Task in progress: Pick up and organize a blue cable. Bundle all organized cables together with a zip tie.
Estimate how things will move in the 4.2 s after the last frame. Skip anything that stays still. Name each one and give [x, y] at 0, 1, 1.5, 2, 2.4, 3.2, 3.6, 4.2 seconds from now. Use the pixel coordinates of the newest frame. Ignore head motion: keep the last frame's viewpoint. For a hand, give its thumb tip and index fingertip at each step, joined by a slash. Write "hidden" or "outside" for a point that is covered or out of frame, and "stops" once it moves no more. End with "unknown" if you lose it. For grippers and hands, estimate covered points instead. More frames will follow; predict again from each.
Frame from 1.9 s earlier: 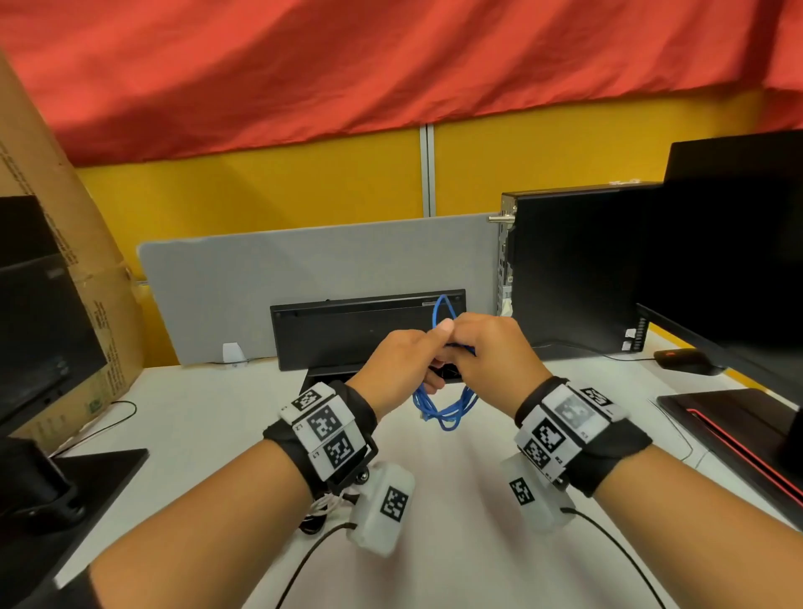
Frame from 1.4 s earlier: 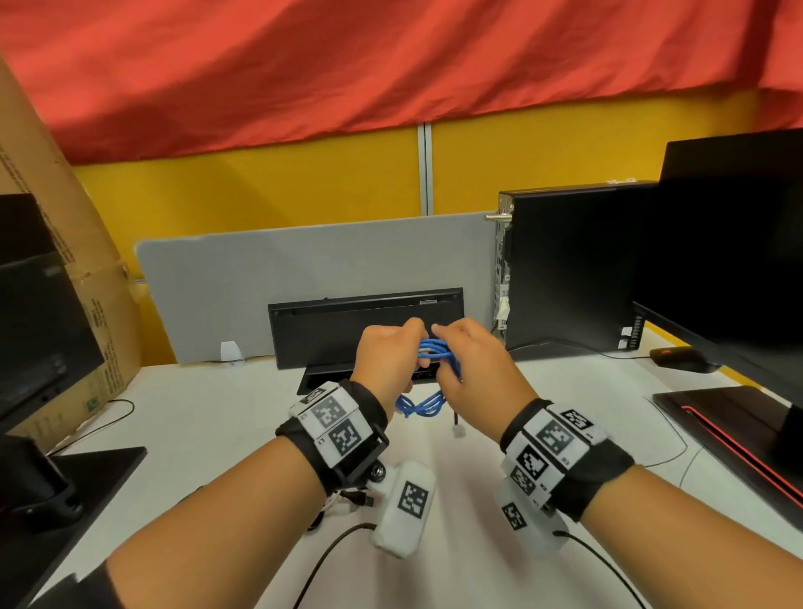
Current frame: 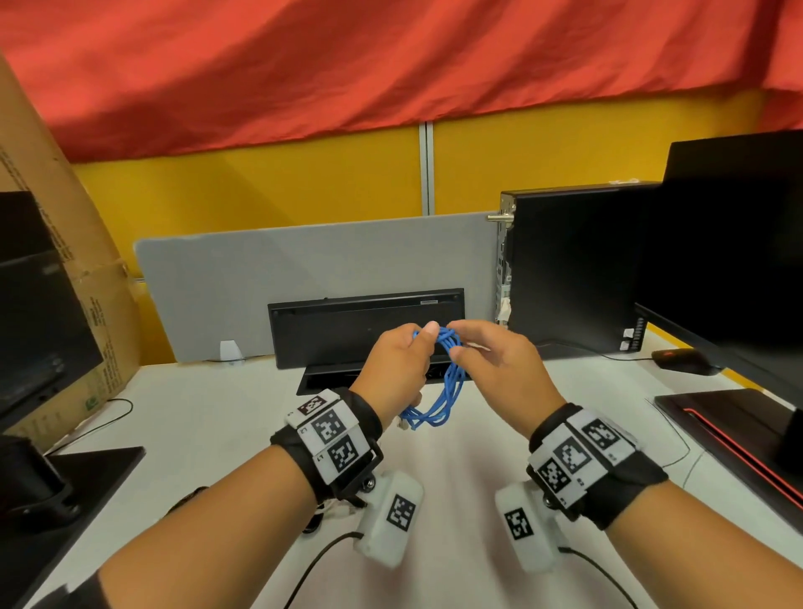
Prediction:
blue coiled network cable: [438, 379] [435, 385] [439, 387] [431, 380] [420, 388] [458, 372] [495, 402] [525, 403]
left hand: [431, 321]/[432, 357] [434, 333]/[425, 361] [433, 359]/[439, 366] [408, 392]/[431, 358] [403, 377]/[388, 365] [433, 354]/[444, 360] [478, 378]/[486, 387] [511, 375]/[513, 380]
right hand: [454, 350]/[444, 323] [442, 367]/[439, 346] [459, 379]/[443, 336] [444, 389]/[435, 370] [440, 416]/[430, 393] [477, 412]/[473, 390] [656, 444]/[686, 455] [635, 450]/[660, 428]

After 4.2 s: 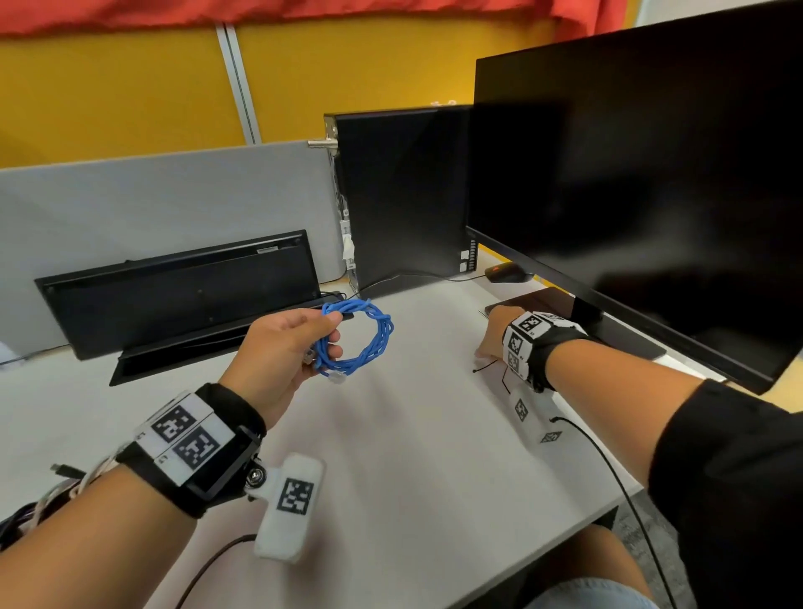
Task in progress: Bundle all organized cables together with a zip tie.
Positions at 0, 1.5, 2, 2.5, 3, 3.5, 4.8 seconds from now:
blue coiled network cable: [355, 337] [196, 314] [224, 357] [251, 362] [249, 349] [238, 377] [269, 412]
white zip tie: hidden [268, 334] [174, 319] [205, 310] [187, 297] [204, 297] [217, 331]
left hand: [335, 311]/[342, 316] [188, 327]/[187, 322] [178, 332]/[230, 356] [220, 336]/[246, 329] [204, 332]/[234, 329] [213, 338]/[234, 333] [185, 393]/[187, 398]
right hand: [469, 356]/[487, 333] [335, 342]/[338, 347] [264, 340]/[264, 348] [270, 349]/[271, 352] [272, 306]/[265, 304] [258, 328]/[241, 327] [251, 364]/[246, 378]

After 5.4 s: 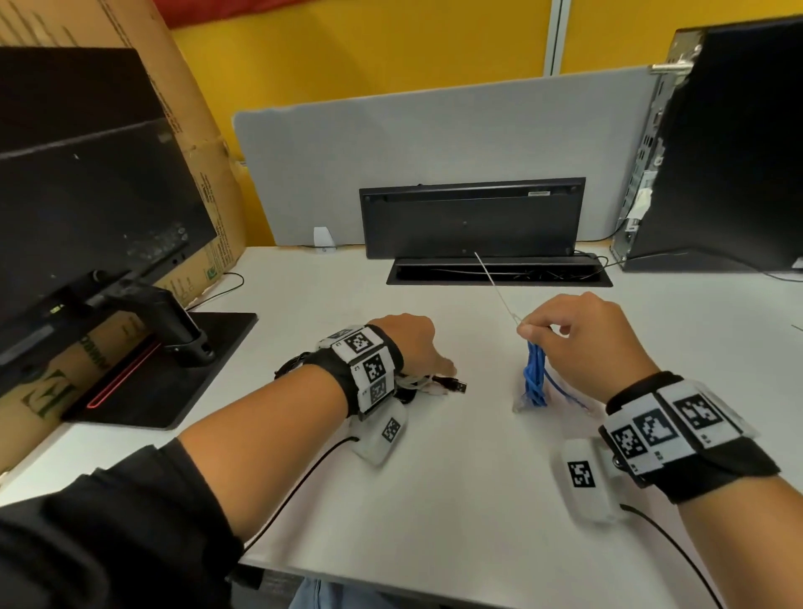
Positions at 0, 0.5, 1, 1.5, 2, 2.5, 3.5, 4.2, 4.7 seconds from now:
blue coiled network cable: [536, 374] [538, 377] [547, 387] [551, 375] [534, 345] [534, 336] [530, 354] [529, 351] [513, 373]
white zip tie: [498, 291] [497, 296] [522, 315] [524, 297] [521, 283] [509, 272] [518, 281] [520, 280] [489, 302]
white coiled cable: [430, 384] [433, 335] [500, 265] [525, 278] [522, 273] [511, 326] [512, 342] [504, 345] [485, 372]
thin black coiled USB cable: [420, 387] [420, 387] [420, 387] [420, 387] [420, 387] [420, 387] [420, 387] [420, 387] [398, 383]
left hand: [459, 366]/[420, 359] [441, 314]/[430, 327] [477, 265]/[497, 263] [514, 284]/[529, 284] [519, 280]/[528, 272] [506, 287]/[517, 283] [513, 285]/[525, 282] [508, 284]/[512, 284] [413, 392]/[390, 370]
right hand: [523, 323]/[516, 332] [525, 325]/[517, 335] [540, 320]/[529, 333] [546, 317]/[539, 332] [547, 301]/[539, 304] [563, 292]/[558, 289] [541, 300]/[532, 294] [523, 300]/[514, 296] [498, 319]/[490, 314]

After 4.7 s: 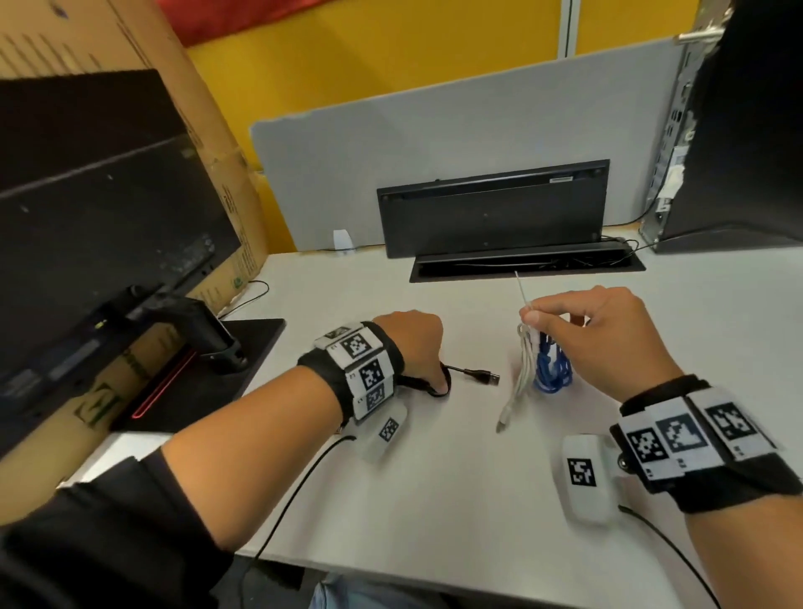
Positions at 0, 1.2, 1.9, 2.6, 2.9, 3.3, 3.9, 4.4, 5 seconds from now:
blue coiled network cable: [552, 364] [561, 380] [550, 372] [546, 375] [577, 347] [568, 353] [550, 364] [548, 368] [555, 362]
white zip tie: [522, 293] hidden hidden [497, 316] [509, 299] [518, 302] [516, 306] [523, 296] [531, 279]
white coiled cable: [524, 364] [537, 388] [522, 392] [527, 361] [551, 374] [546, 373] [533, 377] [534, 381] [540, 374]
thin black coiled USB cable: [435, 379] [521, 297] [526, 333] [530, 339] [529, 355] [532, 366] [519, 378] [519, 373] [525, 368]
left hand: [448, 388]/[423, 367] [515, 285]/[533, 287] [509, 295]/[519, 301] [495, 261]/[500, 278] [500, 263]/[505, 280] [518, 264]/[519, 281] [523, 269]/[531, 285] [530, 266]/[541, 279] [452, 333]/[434, 335]
right hand: [532, 309]/[524, 305] [531, 316]/[520, 323] [535, 316]/[531, 342] [558, 325]/[556, 337] [551, 293]/[541, 291] [535, 302]/[526, 299] [528, 304]/[520, 308] [521, 313]/[514, 313] [538, 303]/[531, 308]

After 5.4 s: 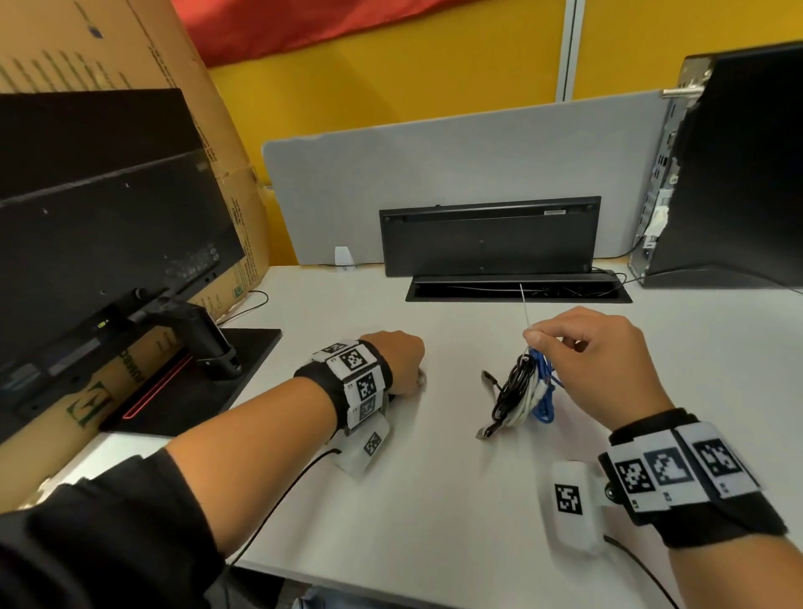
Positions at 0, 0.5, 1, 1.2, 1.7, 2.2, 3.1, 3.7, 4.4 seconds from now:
blue coiled network cable: [542, 387] [550, 419] [551, 420] [550, 418] [545, 415] [551, 373] [547, 391] [538, 403] [537, 403]
white zip tie: [524, 308] [506, 339] hidden hidden hidden [478, 319] [507, 318] [500, 317] hidden
white coiled cable: [528, 397] [520, 410] [518, 412] [517, 409] [510, 407] [511, 379] [524, 398] [508, 411] [511, 414]
thin black coiled USB cable: [513, 390] [501, 402] [497, 404] [496, 403] [494, 398] [497, 375] [508, 400] [493, 408] [494, 411]
grey coiled cable: [419, 378] [474, 315] [493, 333] [493, 332] [496, 349] [482, 350] [486, 373] [476, 380] [480, 386]
thick black coiled cable: hidden [391, 391] hidden hidden hidden hidden hidden [375, 406] [471, 320]
left hand: [412, 384]/[399, 377] [473, 316]/[488, 305] [498, 330]/[508, 319] [498, 329]/[506, 316] [495, 326]/[505, 323] [468, 299]/[473, 308] [512, 300]/[513, 313] [409, 393]/[378, 381] [462, 290]/[482, 304]
right hand: [534, 330]/[525, 334] [514, 345]/[505, 354] [502, 340]/[498, 356] [501, 341]/[497, 356] [500, 340]/[491, 348] [536, 313]/[527, 318] [506, 328]/[498, 328] [499, 339]/[495, 345] [492, 342]/[487, 352]

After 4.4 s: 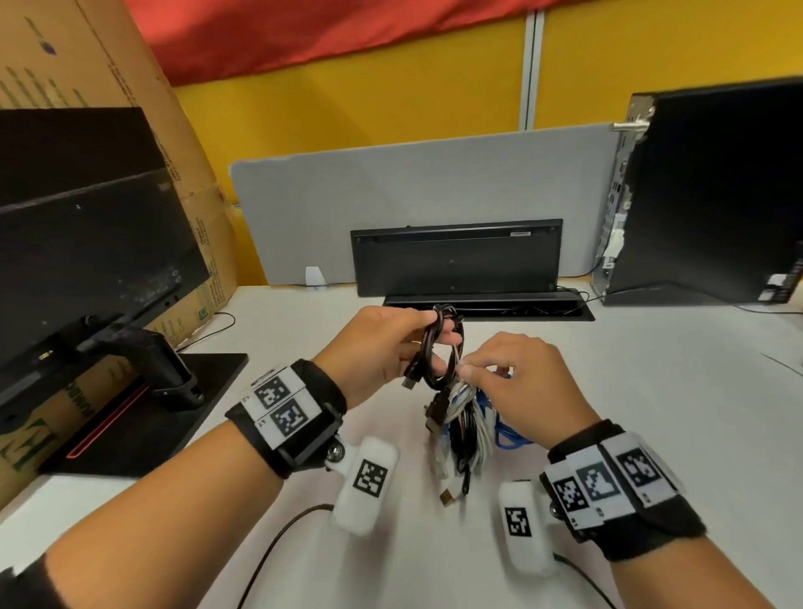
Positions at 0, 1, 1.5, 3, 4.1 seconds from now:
blue coiled network cable: [506, 427] [510, 421] [520, 400] [513, 406] [481, 420]
white zip tie: hidden hidden hidden [476, 326] [430, 349]
white coiled cable: [481, 439] [481, 428] [478, 409] hidden hidden
thin black coiled USB cable: [464, 437] [464, 434] [461, 418] [482, 429] [449, 431]
grey coiled cable: [449, 412] [454, 399] [456, 365] [462, 430] [427, 442]
thick black coiled cable: [437, 348] [451, 374] [463, 367] [449, 395] [412, 405]
left hand: [430, 315]/[450, 328] [454, 347]/[460, 349] [431, 324]/[438, 334] [417, 323]/[414, 331] [409, 314]/[425, 313]
right hand: [460, 366]/[456, 377] [462, 355]/[455, 367] [502, 335]/[494, 340] [474, 349]/[467, 349] [435, 363]/[432, 375]

